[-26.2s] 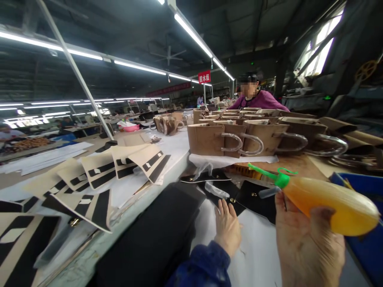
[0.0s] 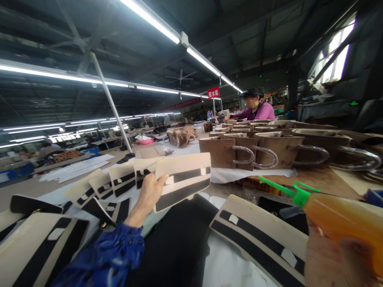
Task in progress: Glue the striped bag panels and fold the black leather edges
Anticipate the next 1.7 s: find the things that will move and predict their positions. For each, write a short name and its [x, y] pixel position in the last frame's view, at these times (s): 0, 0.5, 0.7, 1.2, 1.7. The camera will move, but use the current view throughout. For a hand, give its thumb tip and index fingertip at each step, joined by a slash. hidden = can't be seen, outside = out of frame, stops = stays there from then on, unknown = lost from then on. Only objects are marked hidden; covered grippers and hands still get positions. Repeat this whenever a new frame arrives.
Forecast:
yellow glue bottle with green nozzle: hidden outside outside [355, 225] [312, 191]
beige bag panel with black stripes: [183, 179] [213, 184] stops
left hand: [167, 172]/[167, 171] [200, 172]/[198, 166] [243, 231]/[246, 242] outside/[273, 282] outside/[272, 281]

